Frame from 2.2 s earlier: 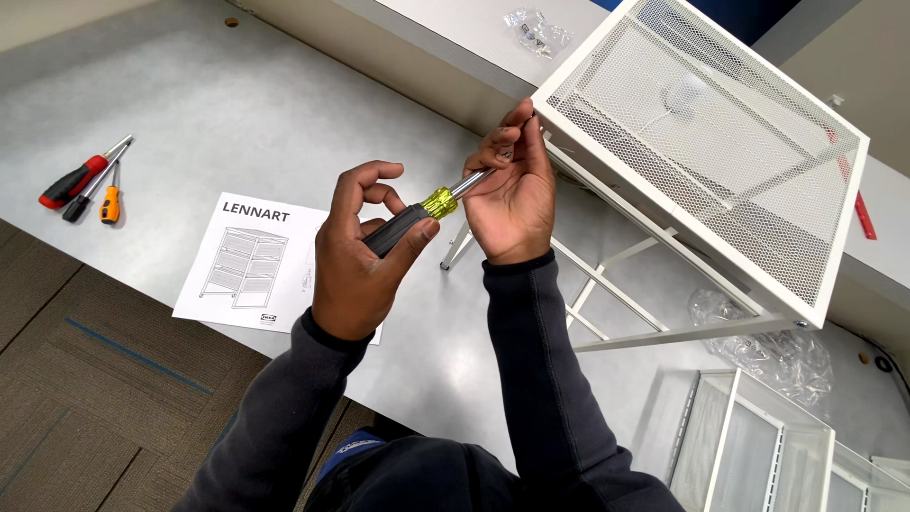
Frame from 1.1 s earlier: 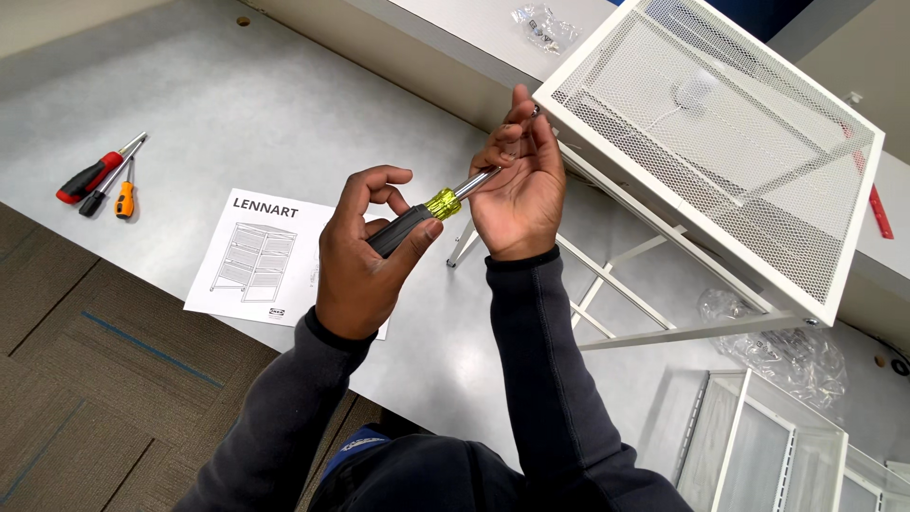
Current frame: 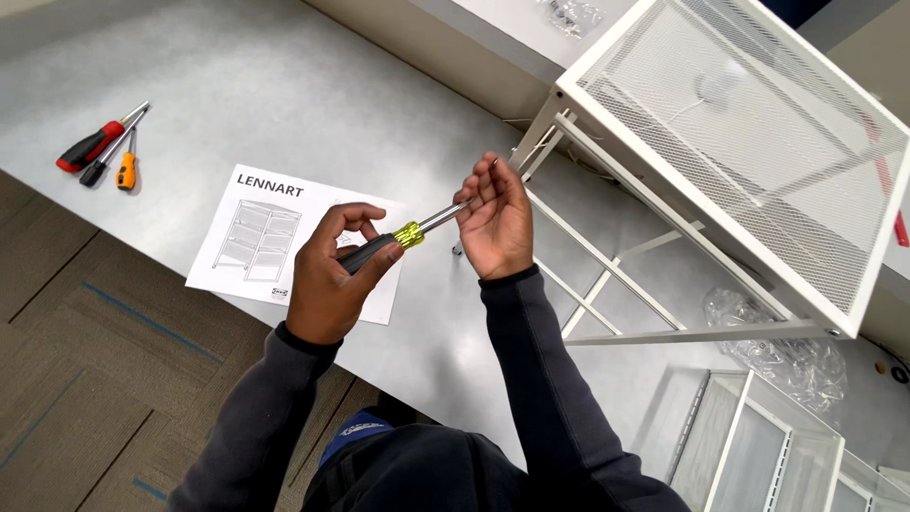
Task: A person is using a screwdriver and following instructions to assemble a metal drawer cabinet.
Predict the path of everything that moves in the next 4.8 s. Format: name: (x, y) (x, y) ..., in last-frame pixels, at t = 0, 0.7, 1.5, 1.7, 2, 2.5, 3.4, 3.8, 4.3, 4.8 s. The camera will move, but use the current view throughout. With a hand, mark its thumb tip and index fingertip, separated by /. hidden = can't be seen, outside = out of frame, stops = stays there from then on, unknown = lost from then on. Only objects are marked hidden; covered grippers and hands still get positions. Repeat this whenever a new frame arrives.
screwdriver with gray and yellow-green handle: (408, 235) (370, 344) (404, 362) (439, 370) (495, 369) (550, 416) (706, 431) (751, 425) (773, 418) (774, 410)
small dark screw: (493, 162) (429, 232) (385, 280) stops
left hand: (397, 245)/(377, 214) (358, 348)/(347, 341) (391, 370)/(387, 362) (424, 374)/(422, 363) (491, 389)/(491, 373) (595, 402)/(608, 379) (741, 358)/(732, 293) (767, 338)/(760, 304) (819, 360)/(815, 333) (832, 357)/(823, 337)
right hand: (501, 164)/(488, 153) (400, 285)/(399, 286) (443, 345)/(422, 351) (457, 352)/(428, 353) (497, 360)/(478, 356) (564, 407)/(548, 392) (703, 427)/(682, 398) (748, 423)/(727, 394) (776, 424)/(750, 380) (776, 417)/(746, 375)

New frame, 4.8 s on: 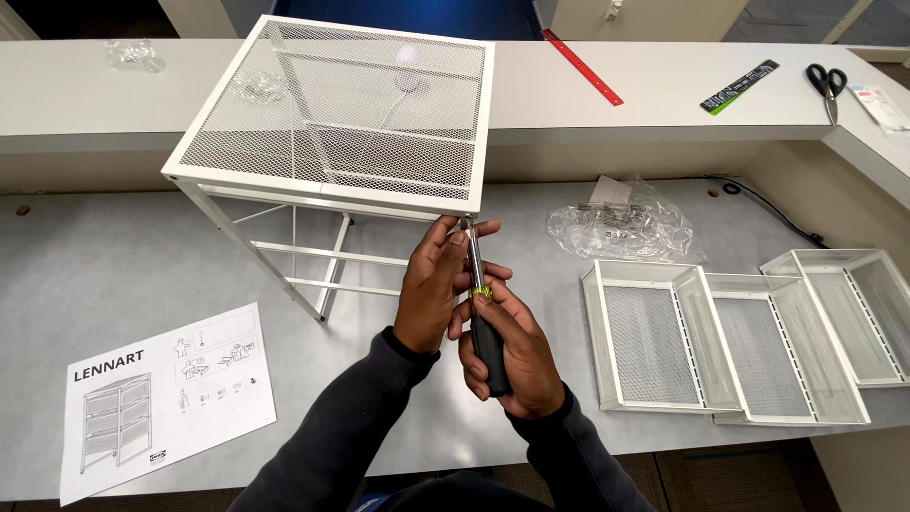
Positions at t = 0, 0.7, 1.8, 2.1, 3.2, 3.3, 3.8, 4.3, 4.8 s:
screwdriver with gray and yellow-green handle: (482, 293) (501, 291) (589, 241) (593, 243) (588, 247) (594, 250) (592, 249) (589, 251) (589, 256)
small dark screw: (468, 216) (490, 217) (573, 174) stops
left hand: (464, 234)/(480, 220) (471, 232)/(484, 209) (540, 189)/(551, 180) (552, 187)/(558, 176) (556, 201)/(557, 183) (559, 202)/(558, 182) (556, 208)/(557, 188) (558, 200)/(558, 166) (549, 182)/(563, 161)
right hand: (478, 297)/(455, 279) (512, 280)/(473, 280) (606, 244)/(575, 238) (586, 246)/(579, 231) (574, 278)/(595, 253) (583, 273)/(600, 257) (603, 269)/(601, 256) (627, 264)/(599, 256) (597, 283)/(587, 260)

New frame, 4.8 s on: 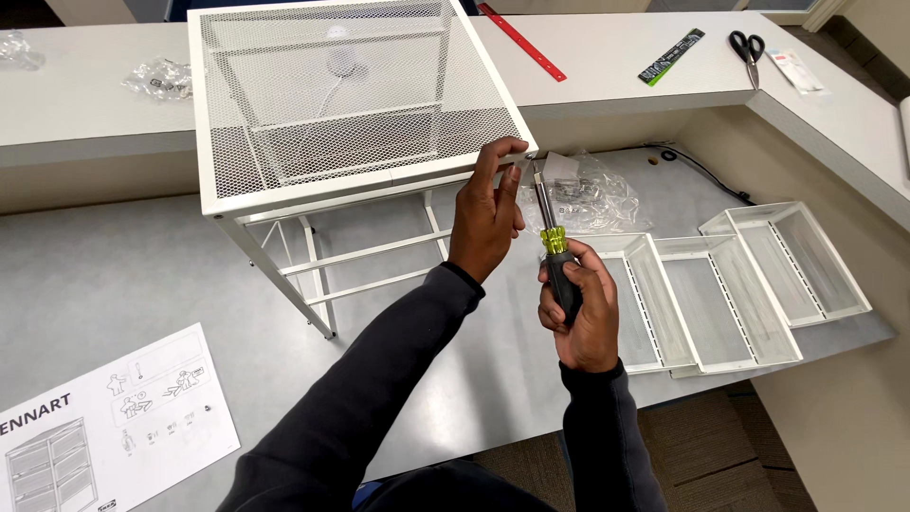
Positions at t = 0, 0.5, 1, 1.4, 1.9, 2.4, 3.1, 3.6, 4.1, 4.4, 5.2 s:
right hand: (564, 268)/(552, 245) (564, 259)/(551, 238) (564, 264)/(552, 242) (566, 264)/(553, 242) (568, 266)/(550, 244) (587, 251)/(535, 237) (549, 266)/(556, 240) (548, 263)/(563, 235) (553, 265)/(575, 230) (572, 256)/(566, 238) (578, 255)/(569, 225)

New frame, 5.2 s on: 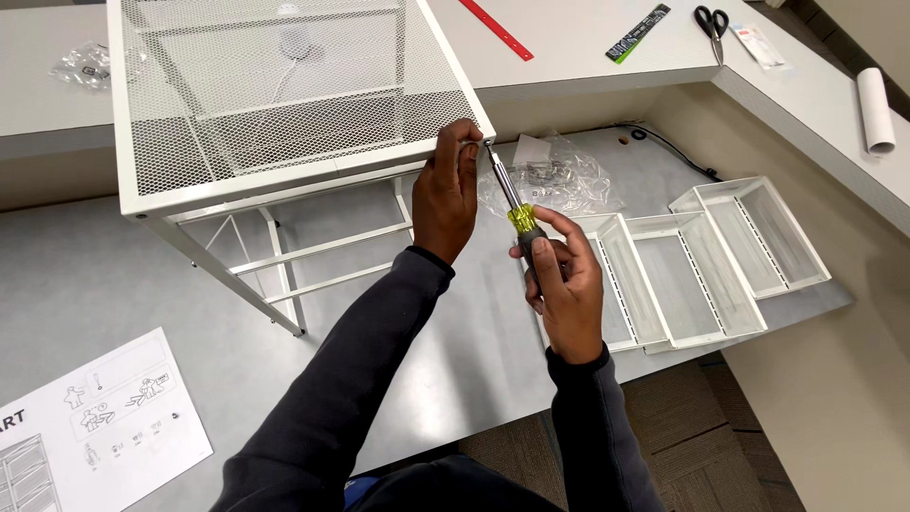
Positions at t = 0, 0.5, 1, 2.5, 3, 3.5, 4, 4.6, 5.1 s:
left hand: (469, 147)/(477, 135) (470, 145)/(482, 133) (472, 146)/(485, 131) (480, 155)/(498, 147) (481, 155)/(499, 151) stops
right hand: (542, 239)/(533, 209) (518, 239)/(545, 204) (527, 236)/(532, 229) (548, 251)/(545, 234) (551, 255)/(544, 236) (532, 259)/(547, 230) (531, 265)/(535, 238) (518, 261)/(549, 232) (518, 247)/(524, 242)

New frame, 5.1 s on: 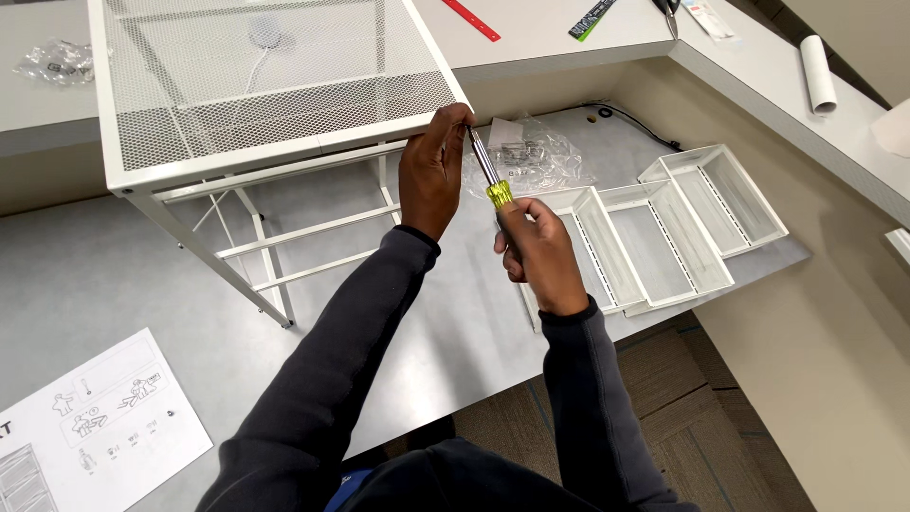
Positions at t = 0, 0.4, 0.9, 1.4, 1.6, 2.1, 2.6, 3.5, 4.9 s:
right hand: (500, 210)/(505, 207) (508, 203)/(502, 205) (524, 202)/(512, 206) (525, 216)/(507, 207) (504, 221)/(520, 197) (524, 213)/(516, 196) (506, 221)/(533, 196) (512, 211)/(525, 201) (521, 204)/(523, 204)

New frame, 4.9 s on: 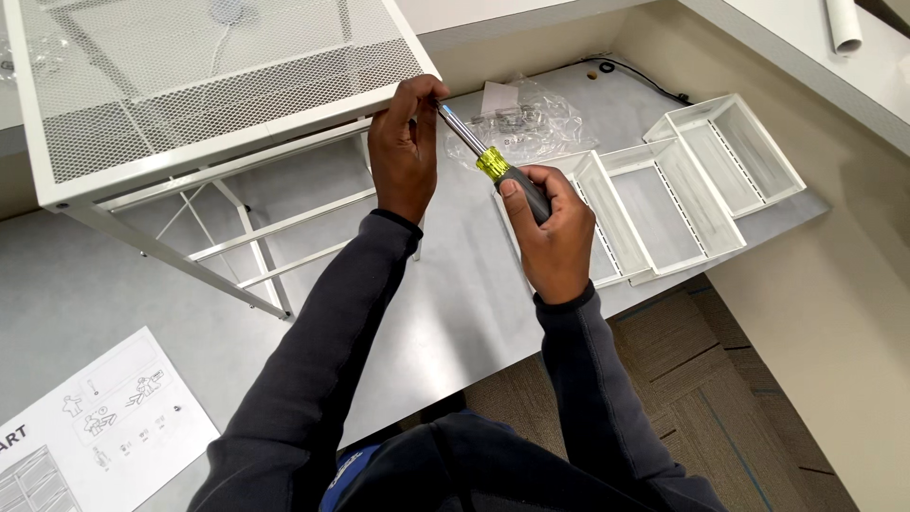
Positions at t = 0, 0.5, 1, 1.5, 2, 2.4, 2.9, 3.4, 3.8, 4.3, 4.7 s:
screwdriver with gray and yellow-green handle: (492, 164) (492, 159) (497, 160) (497, 161) (491, 160) (494, 161) (493, 159) (496, 153) (490, 151) (489, 146) (489, 140)
right hand: (510, 184)/(514, 183) (509, 180)/(516, 177) (510, 181)/(521, 178) (545, 171)/(531, 179) (531, 169)/(519, 169) (501, 181)/(521, 176) (507, 172)/(506, 186) (520, 176)/(513, 184) (516, 171)/(502, 178) (483, 178)/(507, 150) (505, 177)/(514, 143)

